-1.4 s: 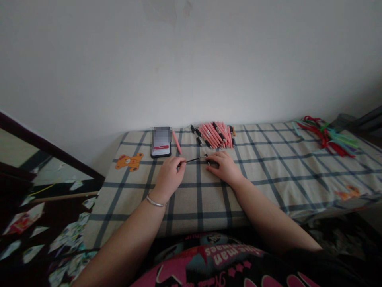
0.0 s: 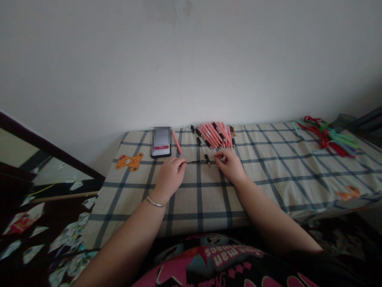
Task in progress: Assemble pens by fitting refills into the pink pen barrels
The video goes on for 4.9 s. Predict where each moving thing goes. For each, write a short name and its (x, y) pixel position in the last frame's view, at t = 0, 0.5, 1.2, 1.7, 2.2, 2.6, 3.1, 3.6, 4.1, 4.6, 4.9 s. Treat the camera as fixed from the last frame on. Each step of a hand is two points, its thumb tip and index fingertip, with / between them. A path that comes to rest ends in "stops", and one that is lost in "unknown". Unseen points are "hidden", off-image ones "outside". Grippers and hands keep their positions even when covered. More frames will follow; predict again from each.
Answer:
black pen barrel: (181, 165) (181, 165) (182, 166) (184, 167) (184, 168) (185, 168) (185, 168) (186, 169) (185, 164) (188, 162) (189, 162)
thin pen refill: (196, 161) (196, 161) (197, 162) (200, 164) (203, 161) (211, 158) (217, 155) (214, 153) (215, 156) (214, 159) (211, 160)
left hand: (185, 164)/(188, 163) (185, 164)/(188, 163) (187, 164)/(190, 163) (190, 166)/(193, 165) (189, 166)/(193, 164) (190, 167)/(194, 165) (190, 167)/(193, 164) (191, 167)/(194, 164) (185, 167)/(189, 159) (188, 164)/(192, 161) (194, 161)/(199, 159)
right hand: (215, 158)/(214, 158) (213, 161)/(212, 161) (216, 158)/(214, 154) (208, 166)/(205, 165) (212, 159)/(211, 159) (221, 151)/(221, 153) (219, 153)/(219, 151) (215, 157)/(215, 150) (217, 156)/(217, 150) (213, 159)/(209, 158) (211, 160)/(208, 160)

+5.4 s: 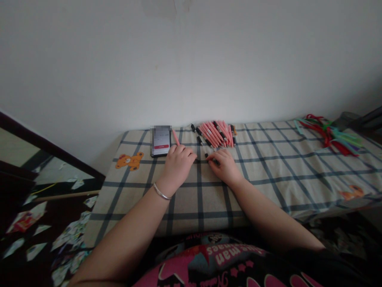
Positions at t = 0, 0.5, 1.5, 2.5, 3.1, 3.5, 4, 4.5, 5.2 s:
thin pen refill: (205, 160) (199, 162) (202, 158) (194, 161) (200, 160) (199, 160) stops
left hand: (194, 157)/(197, 158) (188, 161)/(191, 161) (194, 156)/(197, 156) (181, 165)/(185, 162) (187, 167)/(192, 160) (191, 167)/(197, 161) (194, 168)/(197, 166) (193, 169)/(195, 169) (193, 166)/(193, 166)
right hand: (211, 161)/(207, 161) (209, 165)/(202, 164) (210, 162)/(206, 157) (204, 169)/(197, 165) (208, 163)/(201, 157) (205, 166)/(200, 157) (205, 166)/(201, 164) stops

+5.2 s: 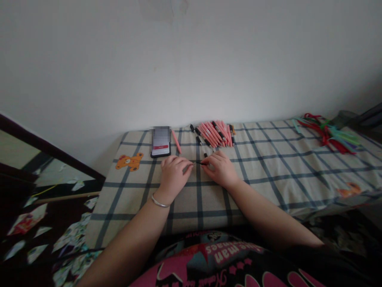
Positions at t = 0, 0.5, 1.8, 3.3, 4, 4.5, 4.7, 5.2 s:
thin pen refill: (198, 163) (198, 164) (200, 168) (200, 161) (201, 162) (198, 157) (198, 156) (215, 154)
left hand: (192, 166)/(192, 166) (192, 167)/(192, 167) (196, 170)/(195, 170) (191, 168)/(191, 166) (196, 167)/(199, 165) (193, 164)/(196, 161) (191, 163)/(193, 158) (186, 163)/(191, 159)
right hand: (204, 165)/(202, 164) (203, 166)/(201, 165) (201, 169)/(200, 168) (206, 161)/(205, 161) (207, 161)/(202, 160) (208, 162)/(198, 157) (208, 162)/(199, 155) (223, 157)/(217, 158)

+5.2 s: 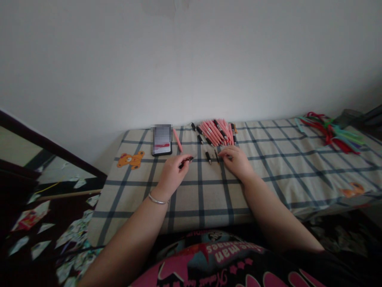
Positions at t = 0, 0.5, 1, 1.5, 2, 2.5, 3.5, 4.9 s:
black pen barrel: (187, 160) (186, 161) (186, 162) (187, 164) (187, 166) (185, 162) (187, 165) (197, 170)
thin pen refill: (216, 153) (213, 161) (212, 168) (208, 170) (214, 163) (209, 155) (204, 160) (202, 168)
left hand: (188, 162)/(192, 158) (187, 163)/(191, 161) (187, 165)/(191, 162) (186, 167)/(190, 165) (190, 168)/(192, 165) (189, 162)/(190, 159) (192, 166)/(194, 163) (198, 172)/(197, 171)
right hand: (224, 155)/(218, 156) (218, 163)/(215, 162) (211, 170)/(210, 170) (217, 166)/(216, 166) (218, 163)/(218, 163) (218, 157)/(218, 158) (214, 159)/(211, 158) (206, 169)/(204, 164)

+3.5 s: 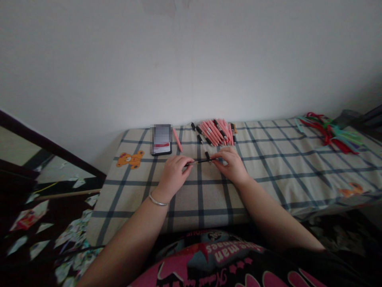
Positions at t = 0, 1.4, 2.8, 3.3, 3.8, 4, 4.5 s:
black pen barrel: (187, 165) (196, 170) (190, 167) stops
thin pen refill: (204, 160) (202, 168) (199, 163) stops
left hand: (191, 166)/(193, 162) (198, 172)/(196, 171) (192, 168)/(193, 168) stops
right hand: (214, 159)/(211, 158) (206, 169)/(203, 164) (216, 161)/(213, 160) (216, 161)/(215, 162) (212, 162)/(212, 161) (212, 162)/(211, 162) (210, 163)/(209, 163)

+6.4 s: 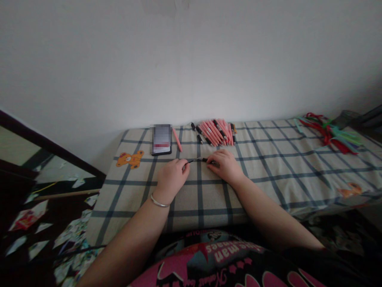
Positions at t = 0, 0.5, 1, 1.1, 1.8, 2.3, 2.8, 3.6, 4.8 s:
black pen barrel: (187, 163) (187, 163) (188, 164) (188, 164) (192, 167) (194, 166) stops
left hand: (188, 165)/(186, 166) (188, 165)/(187, 167) (189, 166)/(188, 166) (189, 166)/(189, 166) (193, 169)/(194, 166) (191, 169)/(195, 166) (194, 170)/(201, 165) (191, 168)/(198, 163) (191, 168)/(198, 163)

